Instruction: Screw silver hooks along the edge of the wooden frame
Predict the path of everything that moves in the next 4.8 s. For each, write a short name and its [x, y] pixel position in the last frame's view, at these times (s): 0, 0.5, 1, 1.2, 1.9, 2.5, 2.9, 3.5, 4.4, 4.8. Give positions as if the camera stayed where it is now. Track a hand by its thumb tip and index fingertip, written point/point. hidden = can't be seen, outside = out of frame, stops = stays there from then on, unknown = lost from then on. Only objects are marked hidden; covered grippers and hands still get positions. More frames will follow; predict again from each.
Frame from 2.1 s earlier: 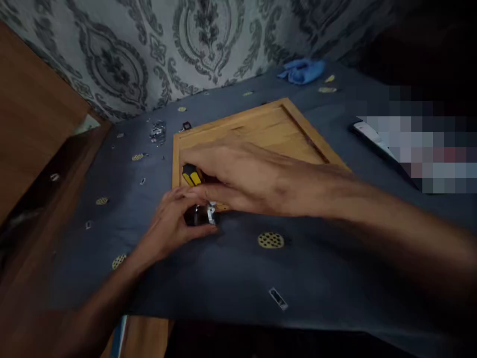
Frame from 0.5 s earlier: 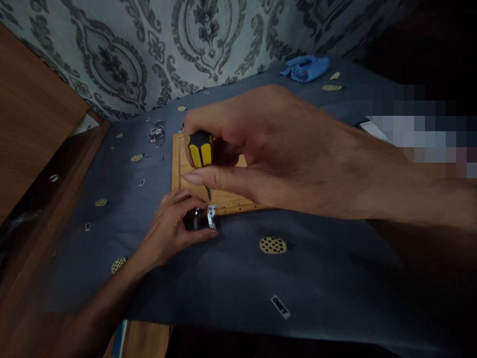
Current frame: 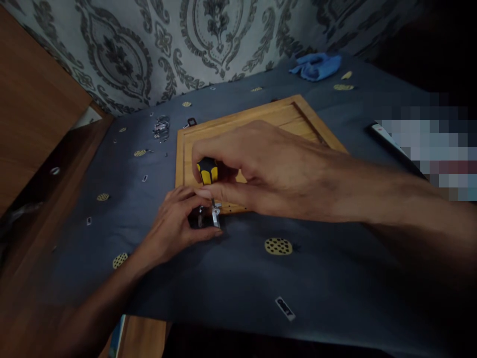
yellow and black screwdriver: [209, 176] [206, 185] [206, 182] [197, 193] [200, 185] [204, 185] [220, 146] [208, 173] [202, 180] [200, 178]
right hand: [198, 186]/[209, 187] [197, 196]/[200, 200] [199, 189]/[202, 199] [188, 200]/[196, 204] [200, 193]/[199, 197] [196, 194]/[206, 199] [203, 159]/[218, 165] [197, 184]/[227, 181] [193, 192]/[222, 191] [192, 189]/[217, 190]

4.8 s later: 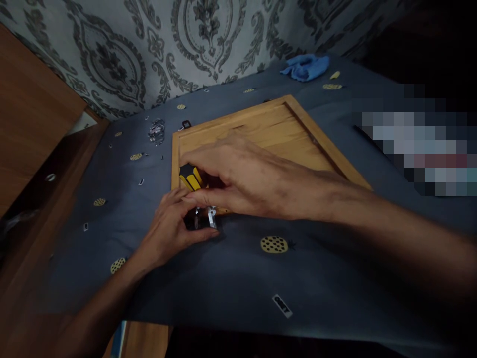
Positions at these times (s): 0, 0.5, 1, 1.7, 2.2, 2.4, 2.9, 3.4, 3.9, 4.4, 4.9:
yellow and black screwdriver: [193, 180] [212, 135] [203, 168] [199, 175] [193, 180] [196, 179] [250, 206] [252, 212] [257, 210] [260, 207] [260, 207]
right hand: [186, 191]/[210, 191] [186, 141]/[208, 149] [190, 182]/[211, 176] [187, 188]/[220, 181] [189, 193]/[211, 194] [186, 188]/[210, 189] [221, 206]/[247, 212] [225, 209]/[225, 210] [234, 204]/[232, 210] [236, 204]/[233, 207] [238, 203]/[232, 206]

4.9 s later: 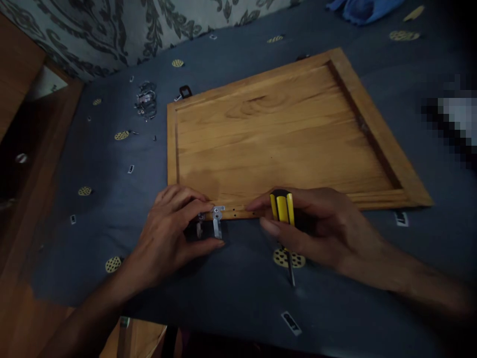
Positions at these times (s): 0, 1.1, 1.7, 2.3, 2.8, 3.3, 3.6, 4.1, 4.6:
yellow and black screwdriver: [285, 227] [327, 164] [277, 182] hidden hidden hidden hidden [306, 191] [306, 191]
small silver screw: [155, 138] [155, 138] [155, 138] hidden hidden hidden [184, 158] [214, 210] [214, 212]
left hand: [225, 236]/[216, 212] [225, 238]/[216, 212] [222, 237]/[214, 215] [229, 245]/[215, 216] [231, 245]/[212, 216] [223, 237]/[210, 217] [225, 237]/[211, 216] [222, 237]/[213, 218] [222, 234]/[213, 216]
right hand: [255, 218]/[244, 218] [295, 169]/[293, 127] [274, 186]/[263, 179] [186, 169]/[182, 175] [152, 151]/[148, 140] [140, 144]/[137, 134] [182, 159]/[177, 158] [220, 216]/[215, 211] [222, 216]/[208, 210]

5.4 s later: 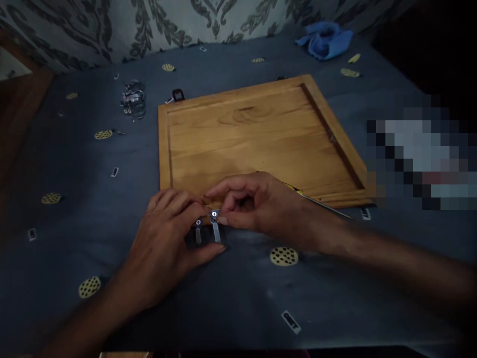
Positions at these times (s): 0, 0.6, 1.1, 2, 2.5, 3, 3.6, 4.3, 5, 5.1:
yellow and black screwdriver: [300, 193] [300, 193] [300, 193] [300, 193] [300, 193] [288, 181] hidden hidden hidden hidden
right hand: [214, 221]/[204, 202] [214, 217]/[205, 203] [226, 210]/[219, 207] [238, 219]/[213, 222] [241, 219]/[217, 219] [274, 181]/[280, 177] unknown

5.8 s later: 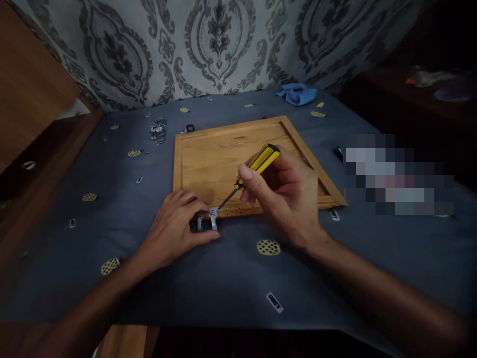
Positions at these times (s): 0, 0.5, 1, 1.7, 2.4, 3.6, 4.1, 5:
yellow and black screwdriver: [248, 176] [238, 185] [238, 185] [239, 189] [242, 188] [239, 173] stops
left hand: [217, 231]/[210, 215] [217, 231]/[211, 215] [197, 207]/[187, 180] [220, 240]/[213, 200] [213, 232]/[213, 196] [213, 232]/[207, 189] [216, 232]/[206, 188] [216, 214]/[217, 222]
right hand: [229, 168]/[250, 179] [220, 183]/[240, 190] [224, 185]/[236, 192] [226, 188]/[233, 189] [227, 185]/[237, 190] [235, 224]/[215, 220] [235, 224]/[215, 221] [232, 228]/[215, 222]

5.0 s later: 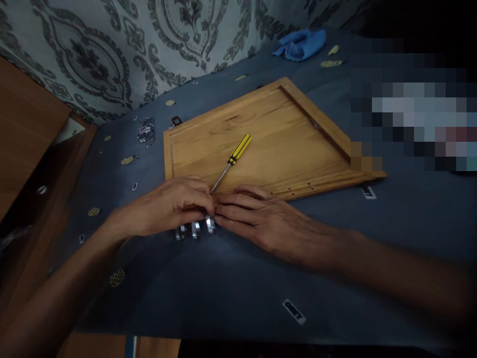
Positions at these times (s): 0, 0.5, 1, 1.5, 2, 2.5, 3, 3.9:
left hand: [210, 213]/[212, 222] [203, 209]/[204, 217] [208, 213]/[208, 213] [206, 213]/[204, 220] [201, 209]/[203, 218] [198, 198]/[206, 203] [199, 201]/[205, 201] [211, 208]/[205, 210]

